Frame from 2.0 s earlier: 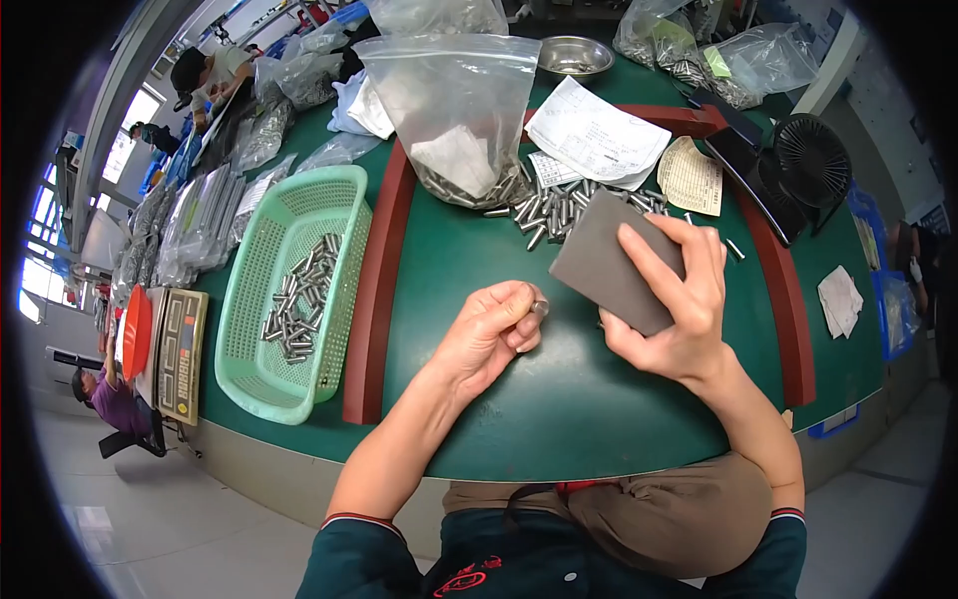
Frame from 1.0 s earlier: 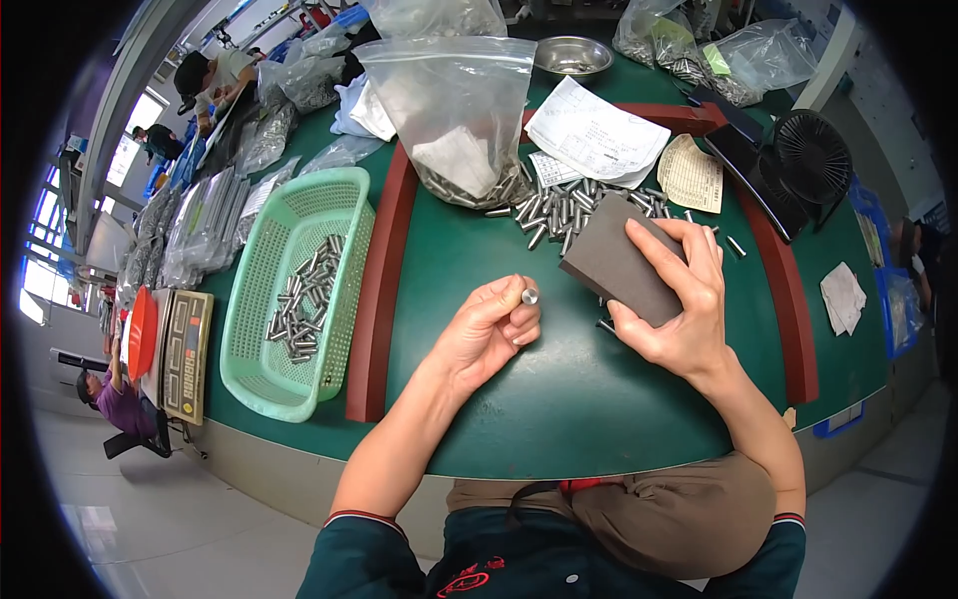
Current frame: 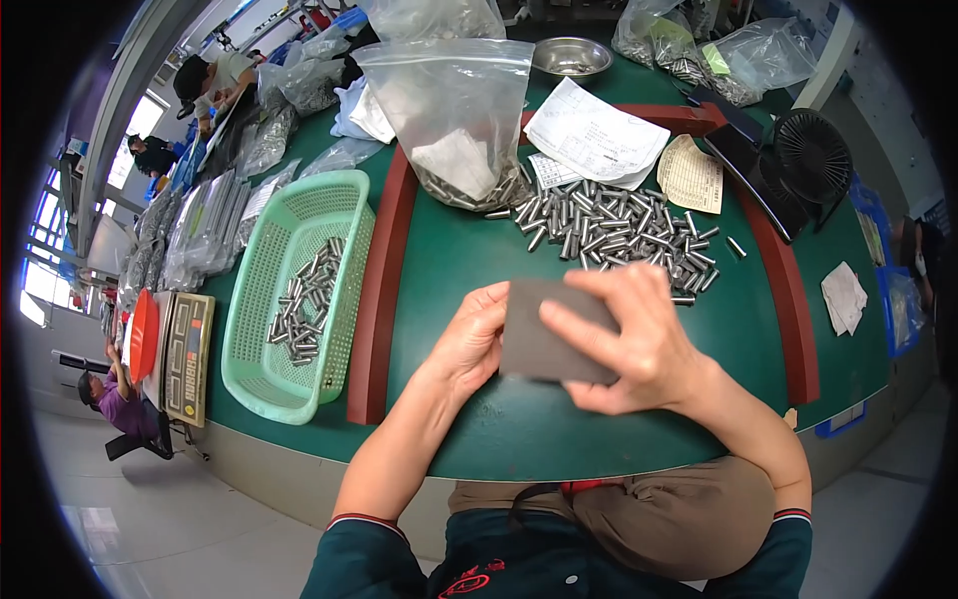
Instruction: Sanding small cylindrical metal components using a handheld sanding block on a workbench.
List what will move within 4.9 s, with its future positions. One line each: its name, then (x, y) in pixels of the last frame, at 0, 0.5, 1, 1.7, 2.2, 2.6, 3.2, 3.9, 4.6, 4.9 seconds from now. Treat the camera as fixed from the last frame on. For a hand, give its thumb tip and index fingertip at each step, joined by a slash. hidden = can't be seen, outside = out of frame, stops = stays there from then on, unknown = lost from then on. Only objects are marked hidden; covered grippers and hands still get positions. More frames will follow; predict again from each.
gray sanding block: (561, 332) (640, 249) (593, 291) (561, 333) (624, 256) (616, 263) (588, 282) (632, 253) (597, 292) (598, 285)
left hand: (524, 268)/(530, 292) (512, 280)/(516, 311) (508, 290)/(519, 300) (531, 275)/(542, 281) (508, 273)/(510, 302) (503, 276)/(514, 298) (513, 288)/(526, 287) (517, 288)/(527, 304) (505, 293)/(516, 292) (498, 287)/(510, 280)
right hand: (577, 375)/(544, 312) (628, 296)/(640, 215) (593, 338)/(590, 259) (573, 377)/(546, 314) (618, 301)/(627, 220) (607, 314)/(615, 231) (589, 329)/(584, 246) (621, 297)/(629, 218) (597, 342)/(597, 259) (598, 335)/(602, 250)

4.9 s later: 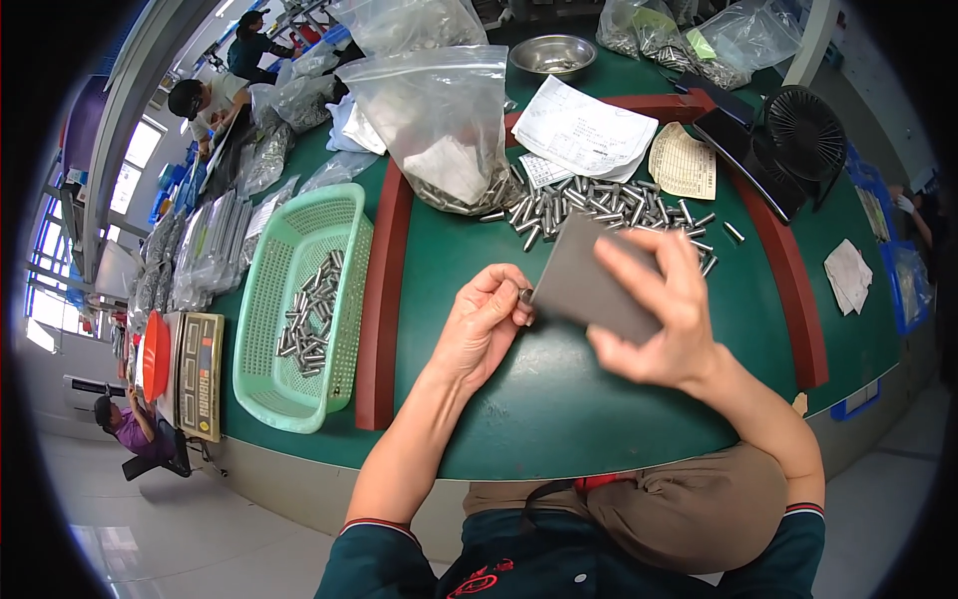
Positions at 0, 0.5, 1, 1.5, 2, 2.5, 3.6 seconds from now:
gray sanding block: (599, 280) (590, 274) (607, 268) (557, 345) (616, 259) (621, 248) (612, 266)
left hand: (502, 287)/(513, 280) (501, 290)/(512, 285) (495, 287)/(510, 283) (518, 294)/(520, 286) (503, 287)/(507, 283) (519, 307)/(522, 296) (514, 307)/(512, 290)
right hand: (602, 330)/(599, 246) (596, 321)/(590, 238) (608, 316)/(611, 232) (572, 389)/(536, 325) (607, 304)/(614, 226) (614, 294)/(619, 212) (606, 320)/(608, 234)

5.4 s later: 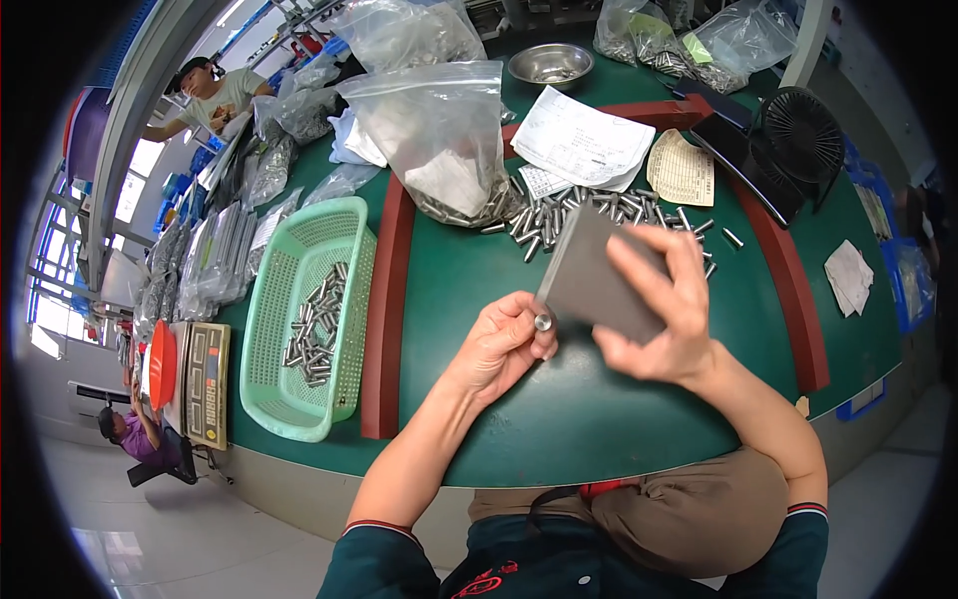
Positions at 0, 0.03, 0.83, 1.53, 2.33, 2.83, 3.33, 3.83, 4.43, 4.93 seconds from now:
gray sanding block: (603, 276) (585, 312) (640, 238) (566, 333) (650, 232) stops
small steel pin: (542, 320) (542, 320) (534, 321) (527, 309) (520, 296) (566, 326) (574, 326) (502, 279) (506, 277) (522, 291)
left hand: (520, 321)/(545, 310) (530, 310)/(548, 306) (521, 310)/(526, 325) (525, 311)/(542, 323) (501, 281)/(530, 282) (506, 293)/(510, 292) (570, 359)/(570, 312) (461, 276)/(513, 276) (490, 283)/(505, 266) (532, 312)/(522, 276)
right hand: (592, 340)/(586, 260) (588, 365)/(574, 293) (630, 285)/(647, 203) (579, 371)/(560, 302) (640, 278)/(657, 197) stops

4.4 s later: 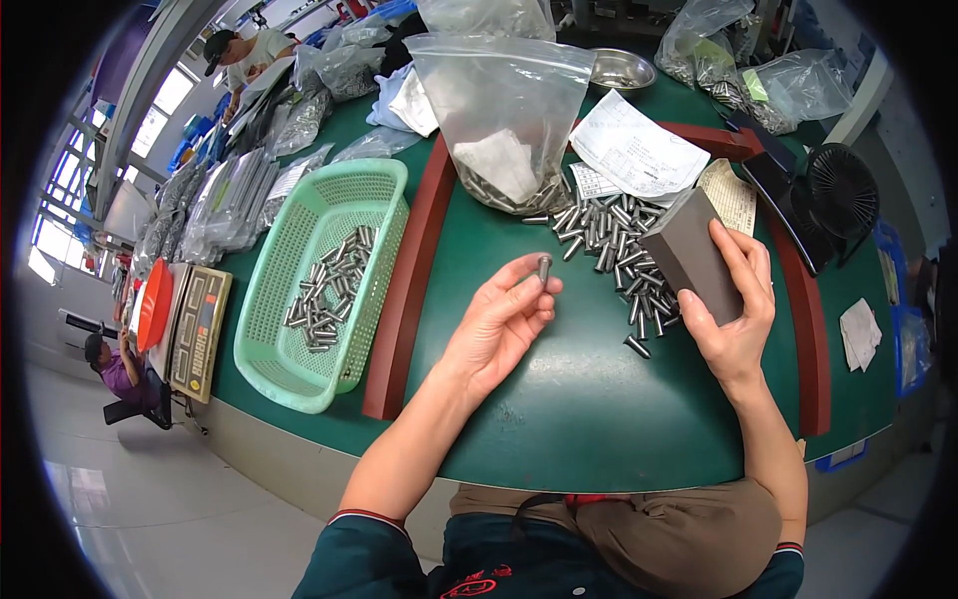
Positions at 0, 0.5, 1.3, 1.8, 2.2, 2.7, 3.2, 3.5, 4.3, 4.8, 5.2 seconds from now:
gray sanding block: (695, 258) (695, 257) (692, 259) (684, 262) (663, 280) (612, 340) (631, 305) (668, 278) (671, 276) (675, 274) (680, 273)
small steel pin: (543, 273) (556, 290) (557, 295) (560, 304) (567, 302) (562, 299) (568, 305) (573, 308) (559, 302) (550, 286) (548, 278)
left hand: (526, 276)/(541, 262) (561, 313)/(558, 275) (565, 319)/(560, 274) (546, 293)/(558, 281) (549, 295)/(555, 286) (554, 303)/(559, 292) (555, 306)/(561, 292) (552, 303)/(559, 291) (540, 295)/(556, 282) (529, 286)/(554, 282) (524, 284)/(550, 281)
right hand: (684, 301)/(708, 224) (681, 300)/(707, 225) (678, 301)/(704, 227) (671, 308)/(695, 231) (654, 327)/(666, 247) (622, 371)/(609, 299) (633, 350)/(629, 276) (661, 324)/(673, 244) (663, 322)/(676, 243) (666, 319)/(681, 240) (670, 319)/(685, 239)

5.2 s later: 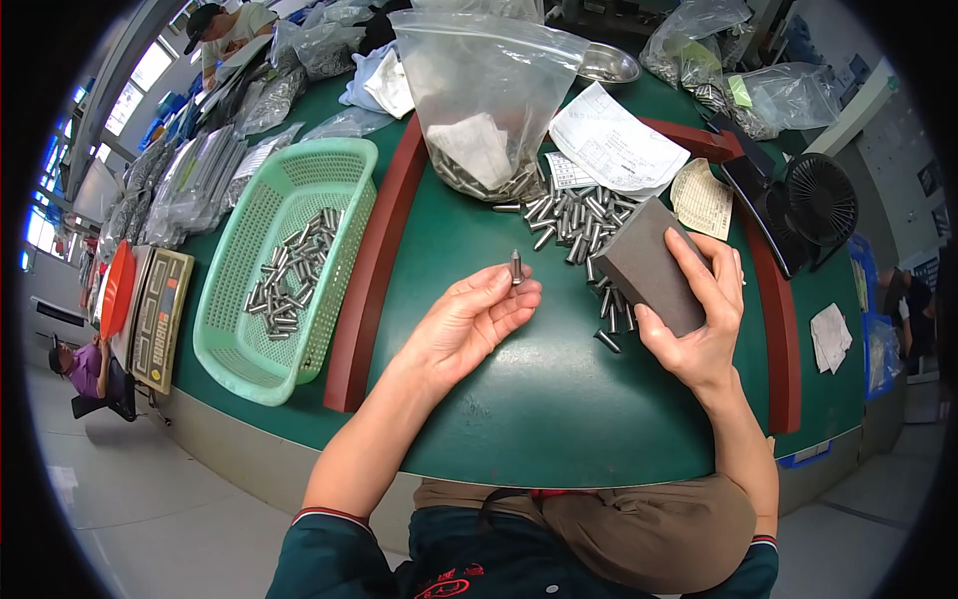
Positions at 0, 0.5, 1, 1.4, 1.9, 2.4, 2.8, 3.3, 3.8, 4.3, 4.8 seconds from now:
gray sanding block: (654, 268) (660, 265) (741, 231) (751, 233) (743, 233) (733, 233) (730, 237) (723, 239) (683, 254) (601, 302) (598, 312)
small steel pin: (608, 341) (608, 341) (608, 341) (608, 341) (601, 349) (492, 283) (499, 263) (491, 257) (505, 266) (531, 312) (530, 315)
left hand: (492, 273)/(518, 271) (324, 233)/(379, 197) (539, 291)/(534, 298) (577, 347)/(591, 323) (581, 351)/(581, 337) (476, 280)/(475, 267) (480, 272)/(479, 261) (467, 261)/(483, 260) (477, 261)/(490, 267) (514, 289)/(512, 302) (515, 294)/(514, 306)
right hand: (642, 314)/(661, 234) (653, 311)/(672, 234) (726, 260)/(761, 205) (734, 253)/(773, 207) (722, 255)/(765, 205) (715, 260)/(753, 206) (713, 267)/(749, 209) (708, 273)/(742, 210) (669, 298)/(697, 224) (606, 348)/(605, 267) (612, 345)/(607, 270)

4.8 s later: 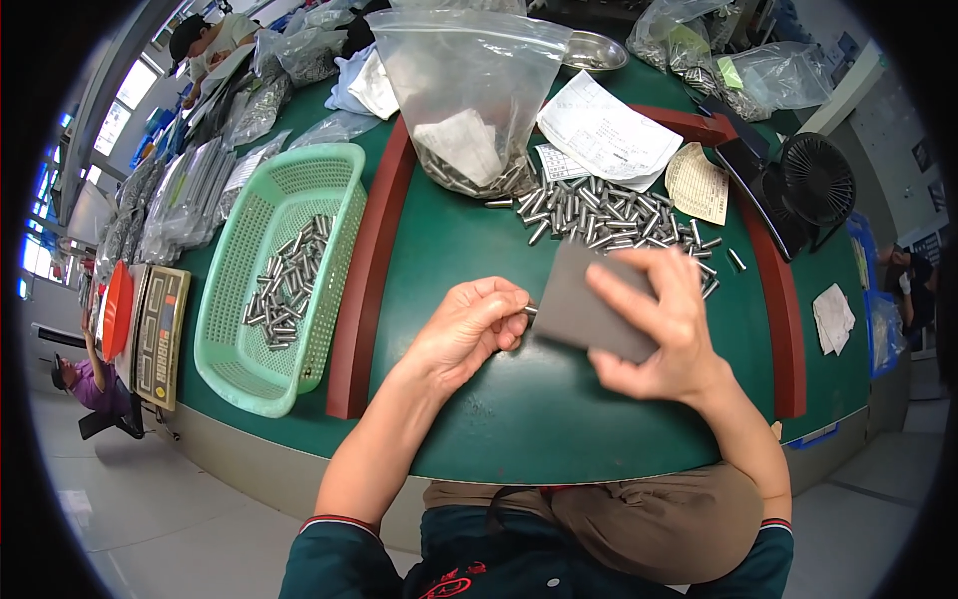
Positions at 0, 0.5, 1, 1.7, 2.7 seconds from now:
gray sanding block: (599, 304) (654, 254) (641, 263) (597, 311) (636, 262)
small steel pin: (530, 310) (525, 291) (527, 281) hidden (549, 308)
left hand: (514, 289)/(513, 302) (502, 279)/(514, 288) (499, 270)/(511, 280) (527, 286)/(531, 294) (528, 288)/(532, 297)
right hand: (615, 336)/(606, 261) (647, 299)/(664, 219) (635, 310)/(645, 230) (602, 360)/(583, 281) (630, 307)/(641, 229)

